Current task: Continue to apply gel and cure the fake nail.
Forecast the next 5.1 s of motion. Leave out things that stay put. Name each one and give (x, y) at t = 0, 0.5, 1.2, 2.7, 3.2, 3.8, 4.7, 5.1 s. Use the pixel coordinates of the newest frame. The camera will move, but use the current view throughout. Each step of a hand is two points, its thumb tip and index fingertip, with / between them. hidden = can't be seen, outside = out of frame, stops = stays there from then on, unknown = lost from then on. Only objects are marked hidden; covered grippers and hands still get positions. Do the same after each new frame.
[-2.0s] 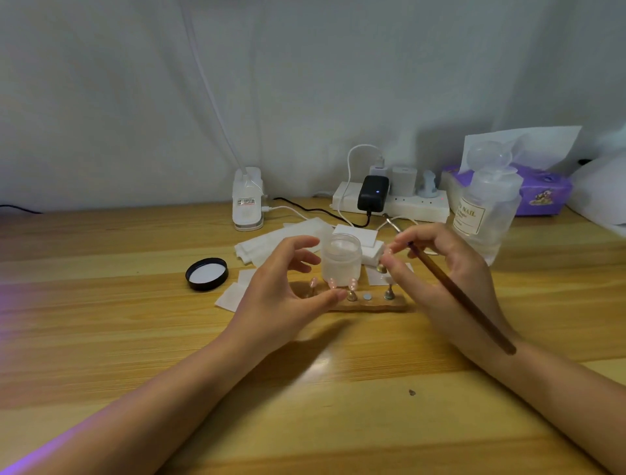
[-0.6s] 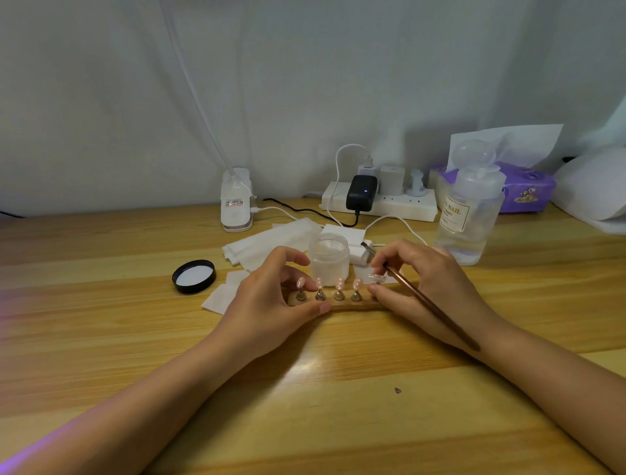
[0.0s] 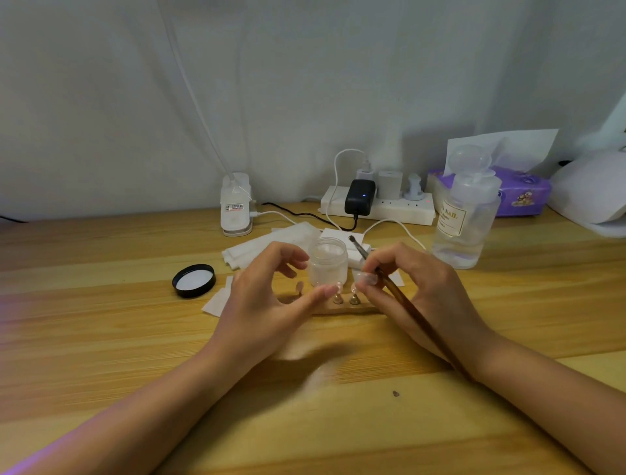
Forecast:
brown nail art brush: (409, 307) (405, 324) (385, 327) (348, 211) (398, 203) (437, 264) (419, 300) (423, 301)
pink fake nail on metal peg: (367, 280) (354, 287) (340, 288) (308, 262) (306, 260) (310, 259) stops
left hand: (345, 290)/(319, 258) (334, 297)/(354, 265) (340, 296)/(348, 262) (308, 271)/(318, 250) (311, 272)/(316, 248) (310, 271)/(319, 252) stops
right hand: (351, 280)/(359, 272) (341, 289)/(347, 274) (343, 290)/(338, 270) (297, 220)/(329, 236) (360, 183)/(368, 210) (403, 212)/(370, 237) (373, 249)/(346, 278) (379, 249)/(346, 287)

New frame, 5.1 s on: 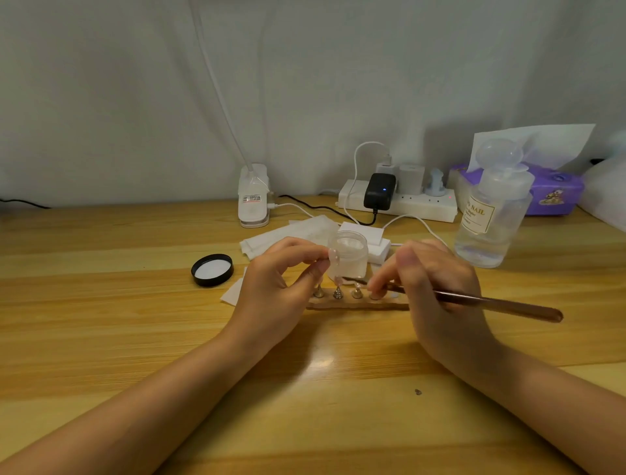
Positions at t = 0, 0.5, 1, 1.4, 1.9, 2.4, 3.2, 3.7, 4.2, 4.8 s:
brown nail art brush: (453, 298) (451, 302) (449, 303) (443, 302) (440, 301) (441, 298) (435, 298) (439, 302) (443, 304) (436, 311)
right hand: (408, 242)/(370, 281) (400, 246)/(369, 287) (397, 248)/(369, 282) (392, 247)/(367, 280) (391, 246)/(366, 280) (392, 245)/(365, 281) (394, 240)/(359, 267) (396, 240)/(362, 271) (398, 244)/(361, 276) (392, 248)/(356, 281)

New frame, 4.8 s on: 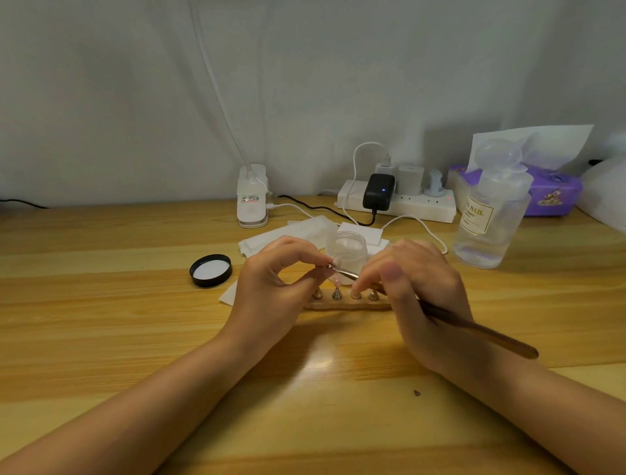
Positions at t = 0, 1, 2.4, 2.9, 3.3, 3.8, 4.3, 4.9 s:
brown nail art brush: (435, 311) (438, 310) (441, 300) (438, 297) (451, 286) (451, 291) (446, 290) (428, 296)
right hand: (391, 249)/(355, 281) (394, 244)/(355, 278) (395, 241)/(360, 271) (395, 241)/(364, 268) (410, 237)/(371, 269) (410, 238)/(369, 269) (404, 239)/(366, 265) (385, 241)/(353, 269)

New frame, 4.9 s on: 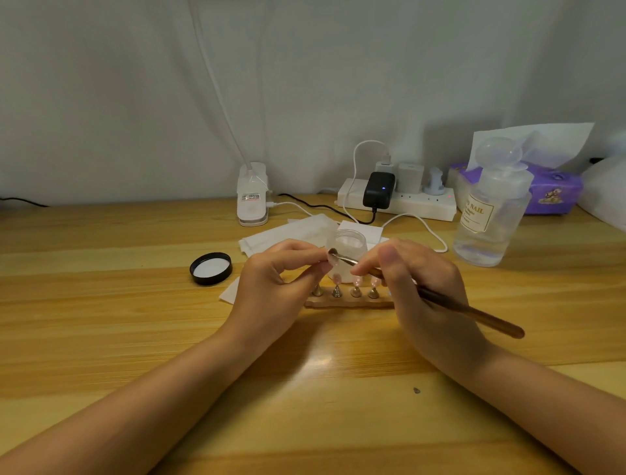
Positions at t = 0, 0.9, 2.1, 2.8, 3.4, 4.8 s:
brown nail art brush: (427, 294) (423, 294) (435, 295) (416, 299) (418, 295) (440, 287)
right hand: (385, 239)/(353, 267) (383, 240)/(351, 264) (387, 243)/(361, 281) (371, 251)/(346, 270) (382, 245)/(346, 266) (408, 237)/(366, 263)

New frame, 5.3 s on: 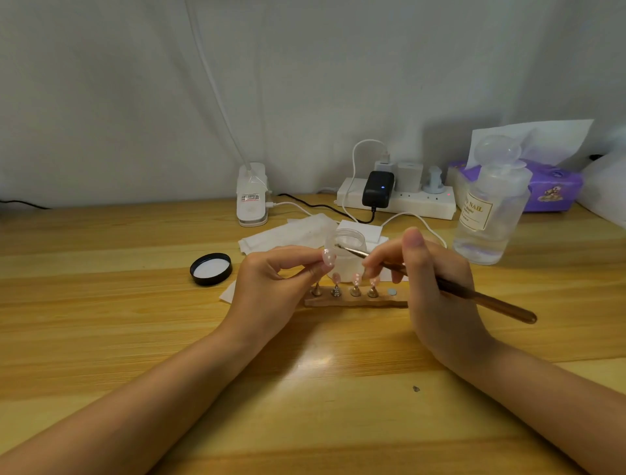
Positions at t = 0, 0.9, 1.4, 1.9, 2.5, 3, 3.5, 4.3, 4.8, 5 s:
brown nail art brush: (440, 284) (444, 293) (444, 296) (440, 297) (420, 297) (418, 299) (422, 303) (441, 302) (448, 294) (445, 291)
right hand: (406, 232)/(362, 264) (405, 242)/(366, 284) (400, 240)/(367, 280) (395, 240)/(365, 273) (377, 246)/(354, 271) (374, 247)/(349, 271) (380, 247)/(355, 276) (402, 239)/(365, 283) (408, 239)/(373, 281) (410, 238)/(368, 272)

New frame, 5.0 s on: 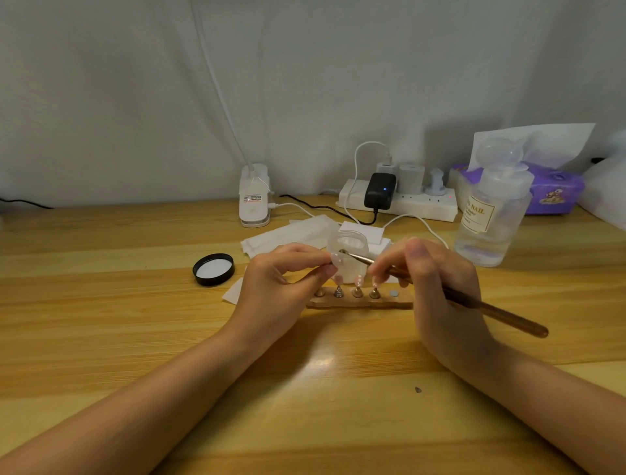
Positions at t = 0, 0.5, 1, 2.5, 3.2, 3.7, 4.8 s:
brown nail art brush: (447, 293) (453, 290) (454, 285) (444, 284) (396, 284) (399, 290) (469, 289)
pink fake nail on metal peg: (335, 261) (334, 261) (334, 261) (331, 258) (344, 265) (351, 270) (419, 269)
left hand: (336, 267)/(347, 250) (336, 266)/(344, 247) (337, 267)/(341, 248) (334, 264)/(336, 249) (345, 277)/(349, 256) (351, 280)/(358, 256) (357, 303)/(339, 264)
right hand: (412, 240)/(371, 274) (416, 238)/(377, 273) (422, 234)/(378, 271) (408, 235)/(373, 262) (335, 287)/(342, 240) (341, 277)/(347, 252) (400, 278)/(416, 256)

